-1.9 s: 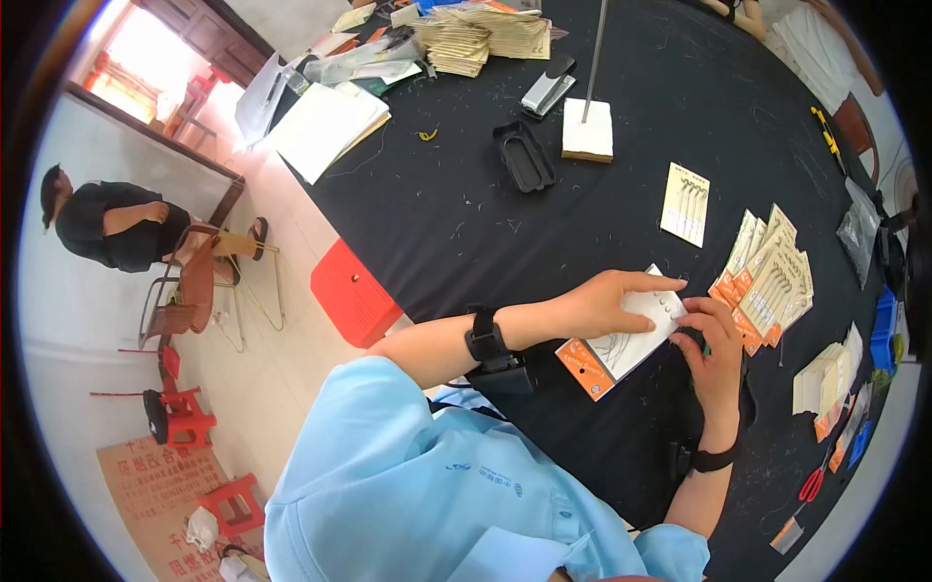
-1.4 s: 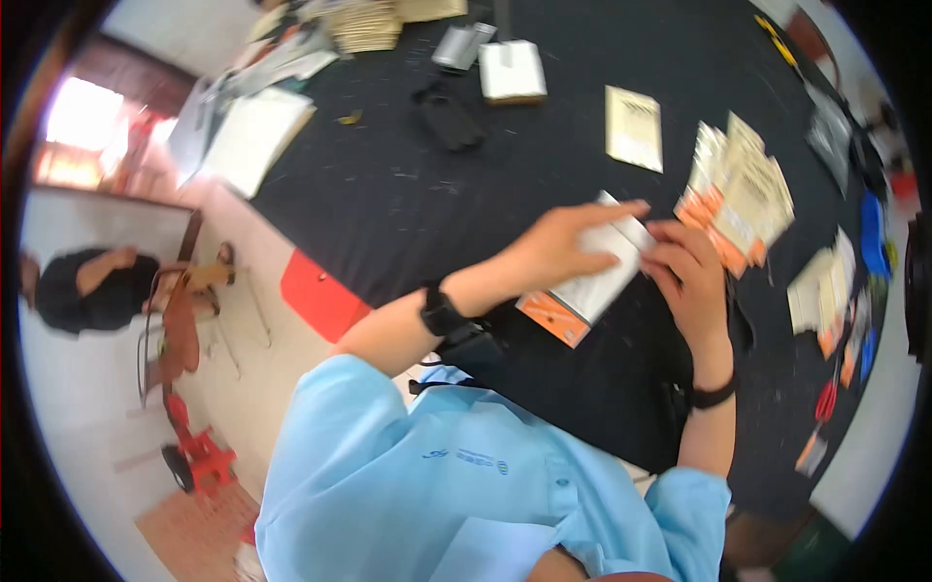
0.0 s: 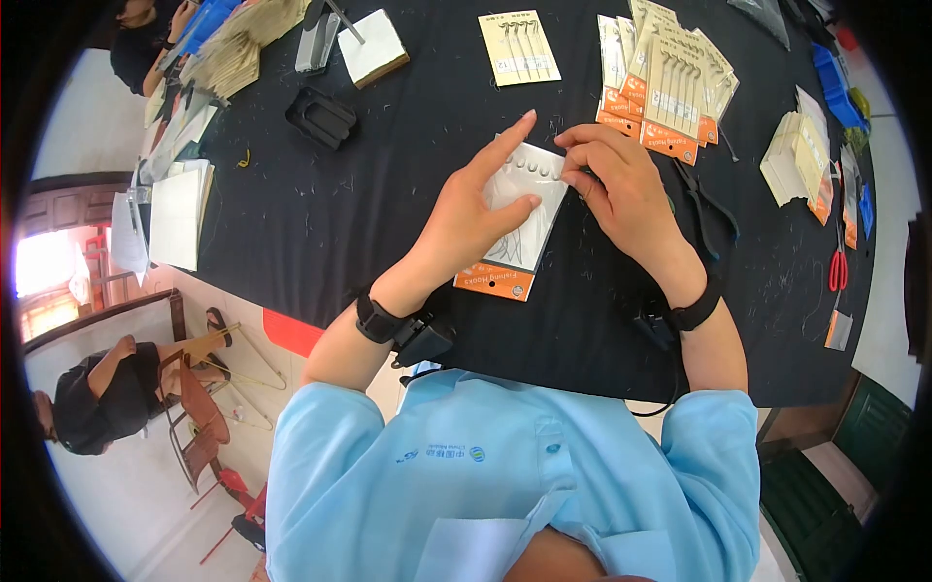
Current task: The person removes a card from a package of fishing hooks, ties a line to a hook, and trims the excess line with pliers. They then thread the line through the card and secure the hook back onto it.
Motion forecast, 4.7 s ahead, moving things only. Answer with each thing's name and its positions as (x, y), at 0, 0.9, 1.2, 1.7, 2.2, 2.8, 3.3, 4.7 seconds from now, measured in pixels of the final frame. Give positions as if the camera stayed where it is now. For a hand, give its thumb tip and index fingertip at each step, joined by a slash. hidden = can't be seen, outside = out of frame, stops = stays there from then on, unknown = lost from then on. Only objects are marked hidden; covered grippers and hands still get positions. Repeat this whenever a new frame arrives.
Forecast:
fishing hook package with orange header: (514, 221) (515, 229) (519, 229) (520, 233) (523, 236) stops
right hand: (573, 174)/(576, 168) (577, 168)/(583, 162) (581, 161)/(586, 154) (558, 194)/(562, 171) (559, 184)/(565, 173) (563, 172)/(575, 167) (576, 155)/(583, 150) (551, 195)/(559, 187)

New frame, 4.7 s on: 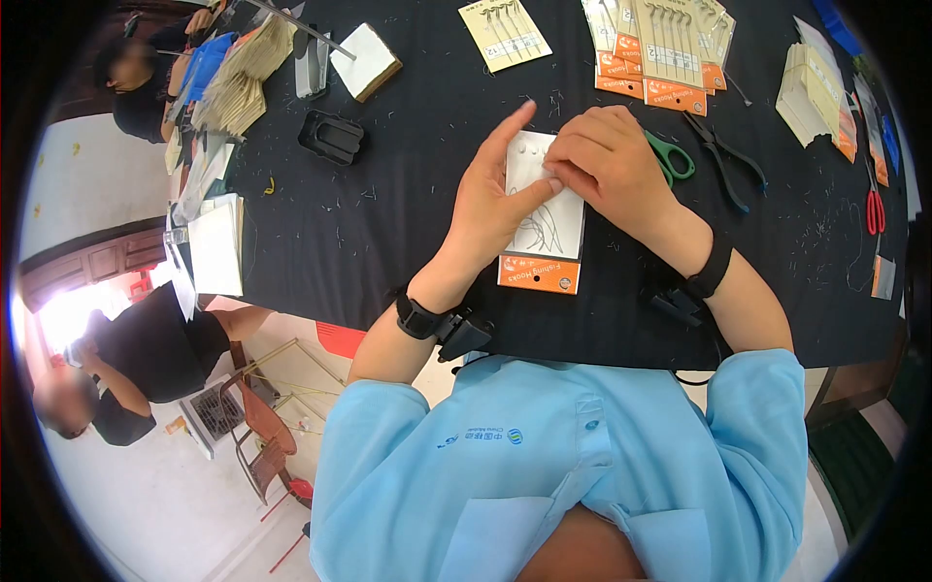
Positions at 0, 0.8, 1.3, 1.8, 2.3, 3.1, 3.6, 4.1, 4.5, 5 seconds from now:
fishing hook package with orange header: (542, 212) (544, 209) (540, 202) (545, 203) (542, 202) (535, 131) (469, 90) (659, 10) (656, 23) (656, 23)
left hand: (556, 184)/(529, 110) (555, 183)/(539, 143) (555, 180)/(530, 144) (558, 189)/(530, 157) (553, 184)/(497, 156) (479, 133)/(466, 122) (465, 130)/(525, 122) (426, 111)/(475, 116) (367, 116)/(418, 105) (421, 97)/(456, 117)
right hand: (558, 171)/(563, 161) (556, 175)/(564, 166) (591, 104)/(587, 90) (560, 149)/(573, 148) (573, 149)/(573, 147) (617, 88)/(596, 90) (516, 72)/(502, 75) (697, 1)/outside (735, 62)/(729, 44) (582, 265)/(578, 260)

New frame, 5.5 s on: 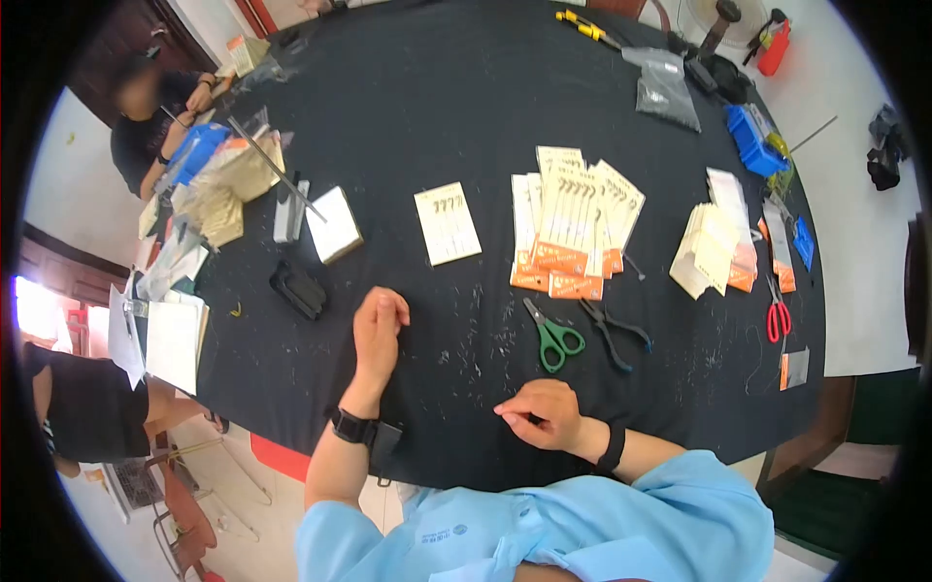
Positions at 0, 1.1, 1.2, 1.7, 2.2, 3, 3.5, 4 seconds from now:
left hand: (383, 293)/(402, 312) (413, 305)/(414, 322) (415, 306)/(414, 322) (431, 298)/(424, 314) (424, 302)/(420, 320) (410, 296)/(411, 303) (437, 89)/(431, 84) (500, 83)/(494, 67)

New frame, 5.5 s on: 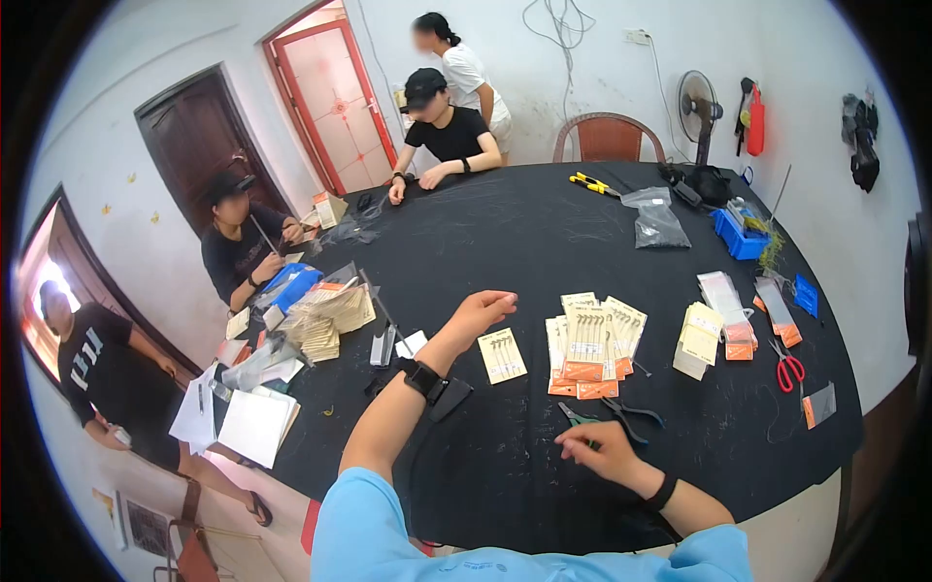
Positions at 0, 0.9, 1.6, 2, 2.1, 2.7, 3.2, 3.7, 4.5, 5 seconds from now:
bunch of fishing hooks with thin line: (514, 303) (522, 401) (526, 395) (504, 398) (503, 401) stops
left hand: (511, 298)/(514, 297) (514, 445)/(516, 415) (498, 437)/(505, 424) (492, 394)/(498, 384) (494, 397)/(503, 388) (498, 406)/(503, 404) (489, 400)/(495, 399) (495, 405)/(503, 407) stops
right hand: (566, 451)/(557, 443) (537, 373)/(521, 374) (545, 366)/(529, 368) (513, 398)/(501, 410) (512, 404)/(500, 416) (508, 411)/(498, 423) (510, 411)/(499, 415) (507, 418)/(498, 423) (513, 402)/(508, 405) (511, 409)/(507, 411)

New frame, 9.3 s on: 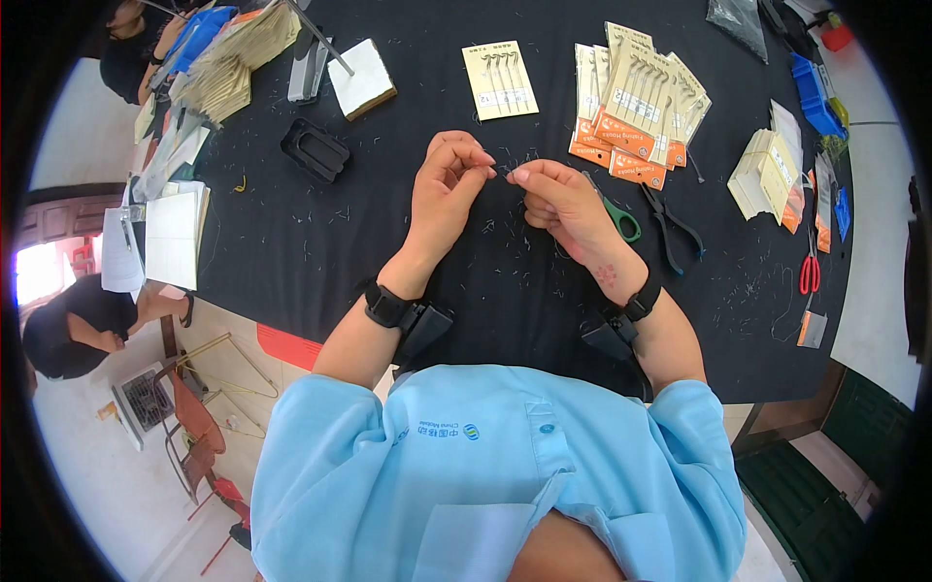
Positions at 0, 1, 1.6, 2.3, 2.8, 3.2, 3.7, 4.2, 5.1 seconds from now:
left hand: (484, 169)/(488, 163) (483, 174)/(489, 161) (492, 175)/(496, 158) (500, 175)/(504, 167) (496, 173)/(508, 154) (499, 170)/(511, 162) (498, 169)/(504, 171) (500, 166)/(509, 161) (503, 175)/(513, 175)

